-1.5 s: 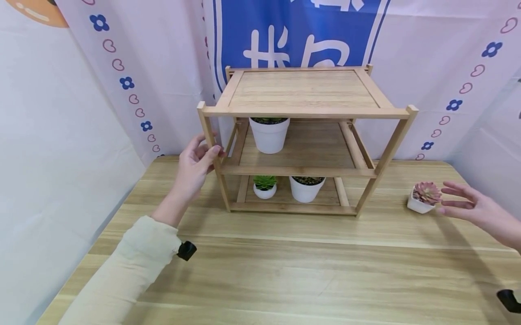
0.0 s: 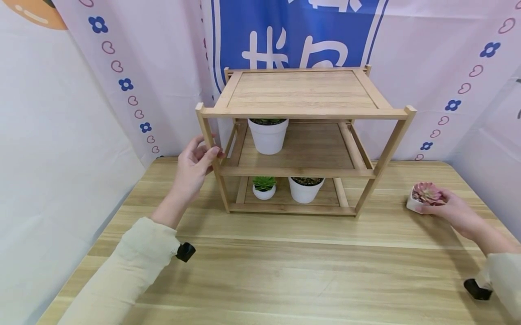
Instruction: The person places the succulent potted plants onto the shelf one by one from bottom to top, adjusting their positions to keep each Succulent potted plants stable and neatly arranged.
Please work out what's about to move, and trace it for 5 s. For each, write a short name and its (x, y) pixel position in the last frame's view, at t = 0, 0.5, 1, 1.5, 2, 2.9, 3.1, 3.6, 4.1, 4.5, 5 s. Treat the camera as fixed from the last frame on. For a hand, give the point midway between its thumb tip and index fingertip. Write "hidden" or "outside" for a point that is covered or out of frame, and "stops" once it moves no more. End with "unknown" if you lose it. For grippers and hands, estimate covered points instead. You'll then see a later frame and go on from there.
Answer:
pink succulent in square white pot: (422, 199) (423, 198) (426, 195) (434, 195) (437, 195) (427, 195) (426, 196) (421, 200) (412, 200) (408, 201) (400, 200)
right hand: (414, 197) (413, 199) (417, 196) (423, 197) (425, 196) (417, 197) (415, 197) (412, 202) (404, 203) (401, 202) (393, 202)

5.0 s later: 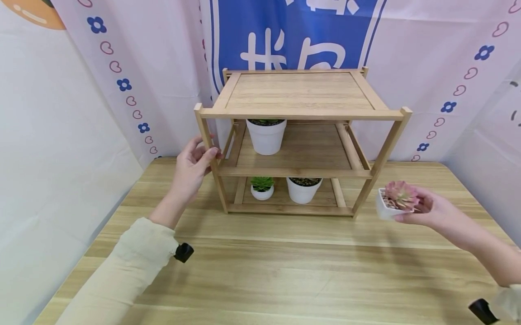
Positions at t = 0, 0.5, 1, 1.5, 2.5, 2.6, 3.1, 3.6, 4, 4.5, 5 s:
pink succulent in square white pot: (396, 200) (384, 197) (375, 196) (369, 194) (362, 189) (361, 188) (355, 185) (349, 171) (345, 165) (339, 160) (336, 155)
right hand: (390, 202) (379, 199) (370, 196) (362, 194) (354, 193) (354, 192) (349, 188) (343, 176) (340, 169) (333, 164) (330, 159)

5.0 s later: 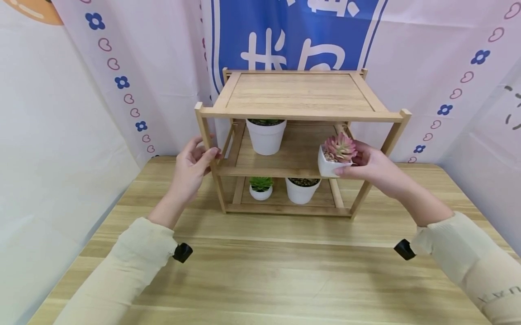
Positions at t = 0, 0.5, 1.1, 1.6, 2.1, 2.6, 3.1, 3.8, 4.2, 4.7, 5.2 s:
pink succulent in square white pot: (335, 156) (332, 148) (320, 143) (316, 142) (311, 141) (312, 139) stops
right hand: (329, 159) (323, 150) (313, 144) (308, 141) (305, 141) (306, 139) (304, 137) stops

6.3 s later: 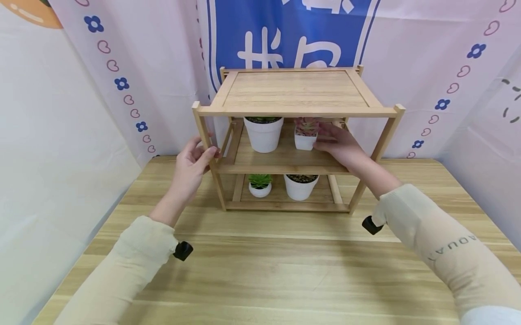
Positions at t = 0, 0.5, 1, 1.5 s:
left hand: (208, 140) (210, 145) (210, 152) (208, 152)
right hand: (309, 133) (311, 136) (315, 139) (319, 145)

